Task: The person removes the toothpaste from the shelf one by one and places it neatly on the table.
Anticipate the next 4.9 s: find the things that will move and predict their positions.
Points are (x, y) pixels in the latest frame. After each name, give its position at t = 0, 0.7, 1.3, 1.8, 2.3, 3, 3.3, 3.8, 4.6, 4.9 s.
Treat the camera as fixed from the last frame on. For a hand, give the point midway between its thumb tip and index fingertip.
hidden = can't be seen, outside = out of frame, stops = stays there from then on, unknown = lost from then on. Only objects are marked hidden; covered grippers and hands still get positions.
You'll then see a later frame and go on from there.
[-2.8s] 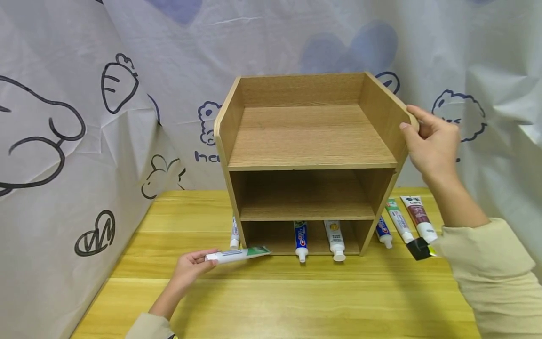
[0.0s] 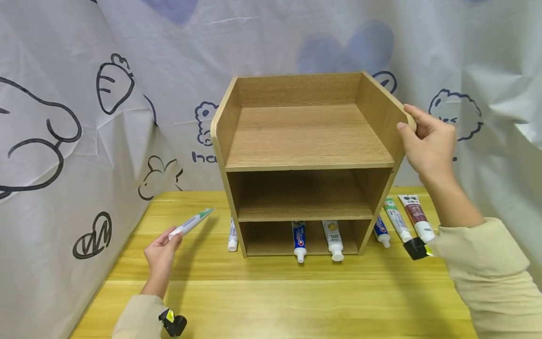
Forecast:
white and light green toothpaste tube: (191, 223) (202, 218) (209, 219) (213, 222) (216, 223) stops
left hand: (182, 226) (195, 220) (204, 222) (210, 227) (217, 234) (213, 229) (216, 230) (223, 238) (239, 247) (244, 249)

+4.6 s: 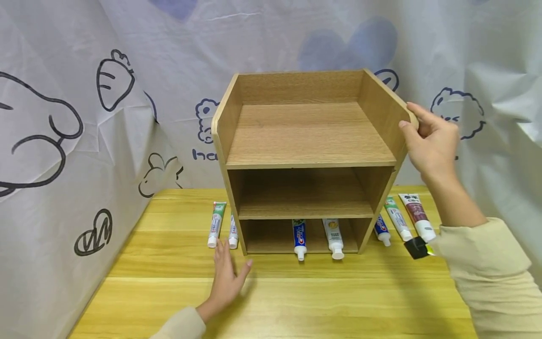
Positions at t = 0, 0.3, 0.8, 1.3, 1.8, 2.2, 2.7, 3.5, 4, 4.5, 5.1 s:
left hand: (239, 245) (244, 247) (255, 255) (271, 256) (285, 251) (293, 248) (298, 245) (295, 249) (290, 252) (283, 253) (286, 248)

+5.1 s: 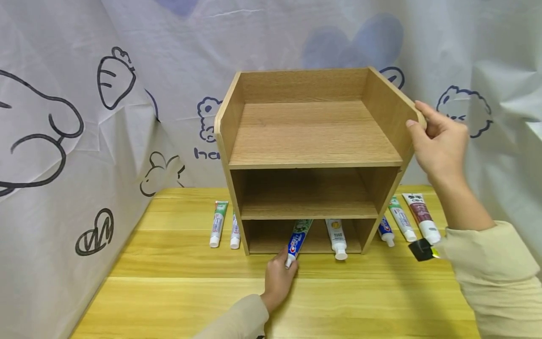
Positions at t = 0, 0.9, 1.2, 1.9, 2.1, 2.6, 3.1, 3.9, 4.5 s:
blue Crest toothpaste tube: (296, 241) (292, 244) (289, 246) (281, 251) (279, 253) (272, 255) (266, 261) (250, 269) (232, 265)
left hand: (289, 249) (280, 252) (274, 254) (265, 256) (261, 257) (253, 257) (247, 256) (231, 256) (214, 252)

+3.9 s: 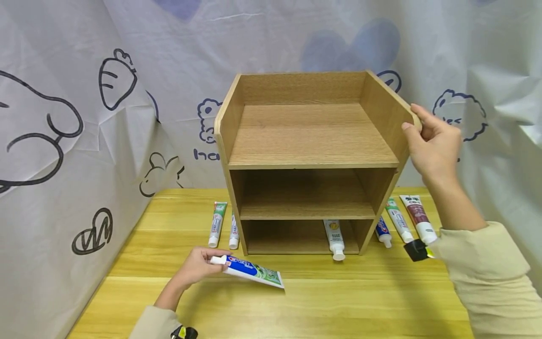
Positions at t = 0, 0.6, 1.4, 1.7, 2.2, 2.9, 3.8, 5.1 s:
blue Crest toothpaste tube: (248, 269) (231, 265) (211, 261) (200, 256) (192, 244) (186, 232) (187, 222) (193, 222)
left hand: (230, 257) (213, 253) (194, 250) (183, 248) (177, 240) (173, 232) (177, 222) (187, 229)

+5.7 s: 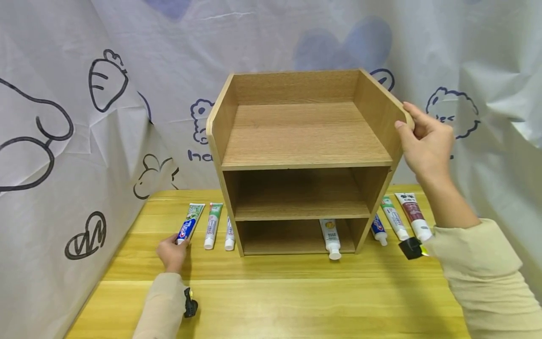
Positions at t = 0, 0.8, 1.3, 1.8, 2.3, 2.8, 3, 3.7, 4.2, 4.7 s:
left hand: (186, 234) (192, 231) (202, 237) (216, 238) (229, 247) (244, 256) (250, 258) (273, 263) (293, 254) (316, 251)

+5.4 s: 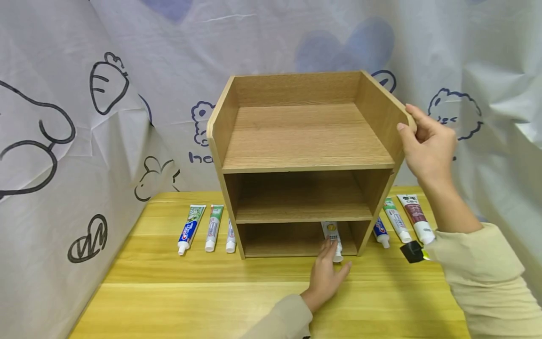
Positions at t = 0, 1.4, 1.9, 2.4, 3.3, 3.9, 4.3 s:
white and dark green toothpaste tube with yellow emblem: (332, 233) (332, 235) (331, 236) (331, 237) (326, 242) (321, 247) (314, 250)
left hand: (337, 246) (330, 247) (325, 248) (322, 251) (313, 256) (303, 259) (293, 260)

